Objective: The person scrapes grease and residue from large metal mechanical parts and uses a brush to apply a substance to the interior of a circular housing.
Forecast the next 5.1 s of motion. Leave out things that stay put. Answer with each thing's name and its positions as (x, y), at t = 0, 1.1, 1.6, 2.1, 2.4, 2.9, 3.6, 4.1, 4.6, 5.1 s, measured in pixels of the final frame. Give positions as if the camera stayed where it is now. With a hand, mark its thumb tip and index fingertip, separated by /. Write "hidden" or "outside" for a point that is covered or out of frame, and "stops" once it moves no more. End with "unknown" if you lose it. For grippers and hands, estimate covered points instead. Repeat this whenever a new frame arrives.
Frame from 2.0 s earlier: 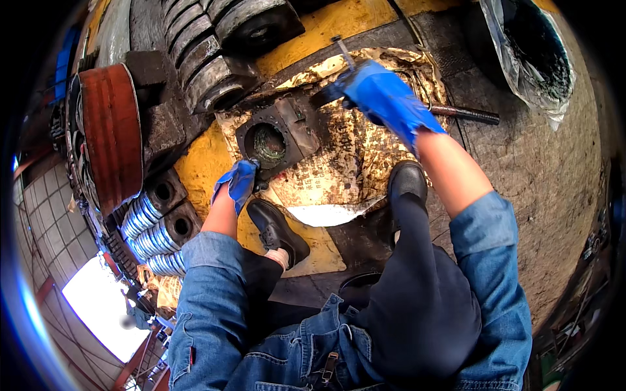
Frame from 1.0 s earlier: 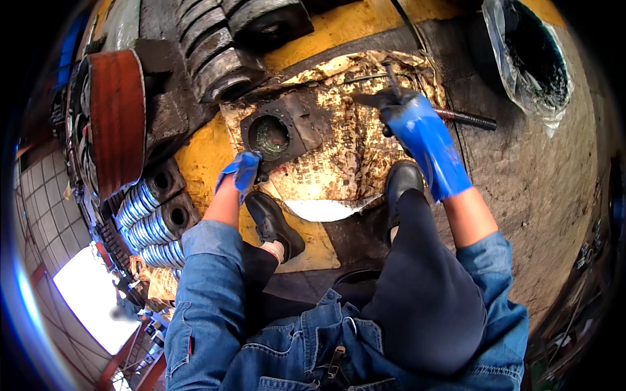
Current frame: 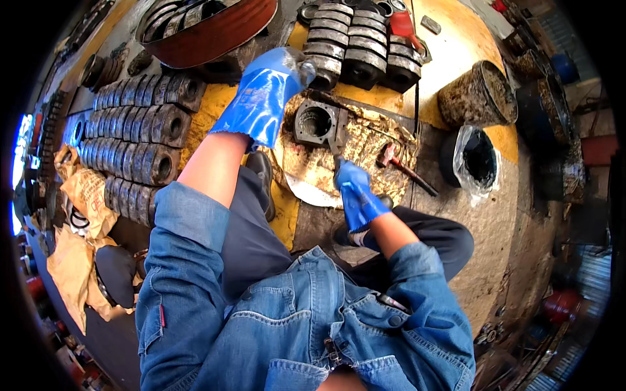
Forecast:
flat metal scraper with long bolt: (337, 152) (347, 136) (347, 132) (366, 124) (336, 107) (346, 113) (351, 118) (476, 141) (425, 127) (359, 116)
left hand: (306, 68)/(299, 59) (290, 71)/(281, 72) (284, 74)/(277, 78) (280, 76)/(271, 74) (287, 72)/(281, 74) (280, 75)/(273, 76) (284, 72)/(276, 74) (279, 70)/(278, 70) (280, 75)/(274, 76) (272, 77)/(267, 77)
right hand: (340, 169)/(342, 164) (335, 153)/(342, 149) (348, 145)/(355, 143) (357, 132)/(356, 131) (349, 110)/(354, 113) (340, 109)/(350, 111) (356, 101)/(360, 111) (488, 142)/(483, 146) (458, 170)/(461, 173) (377, 113)/(375, 112)

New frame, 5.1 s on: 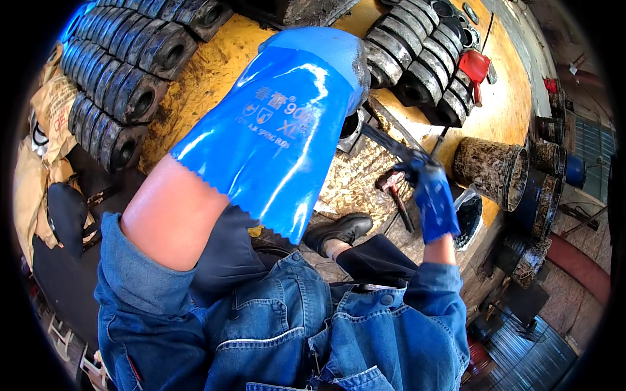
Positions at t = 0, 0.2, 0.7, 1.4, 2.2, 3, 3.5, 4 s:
flat metal scraper with long bolt: (393, 146) (375, 133) (359, 139) (350, 111) (339, 107) (339, 117) (347, 132) (351, 132)
left hand: (348, 77)/(336, 69) (349, 78)/(336, 70) (341, 72)/(329, 63) (336, 69)/(324, 62) (343, 70)/(330, 60) (344, 75)/(330, 64) (341, 78)/(325, 67) (348, 80)/(333, 67)
right hand: (414, 156)/(410, 150) (387, 136)/(384, 141) (388, 143)/(383, 145) (364, 112)/(365, 115) (345, 110)/(347, 110) (351, 126)/(346, 121) (348, 137)/(348, 132) (369, 139)/(362, 138)

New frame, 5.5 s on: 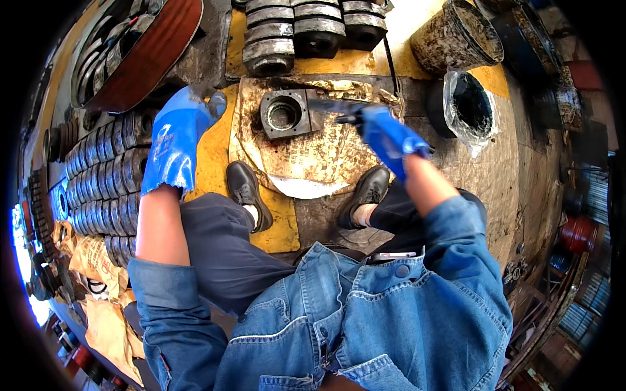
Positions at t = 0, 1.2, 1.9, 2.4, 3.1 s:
flat metal scraper with long bolt: (337, 107) (289, 123) (283, 103) (305, 113) (355, 104)
right hand: (359, 112)/(353, 114) (293, 121)/(294, 120) (301, 95)/(301, 95) (321, 104)/(317, 101) (359, 105)/(346, 99)

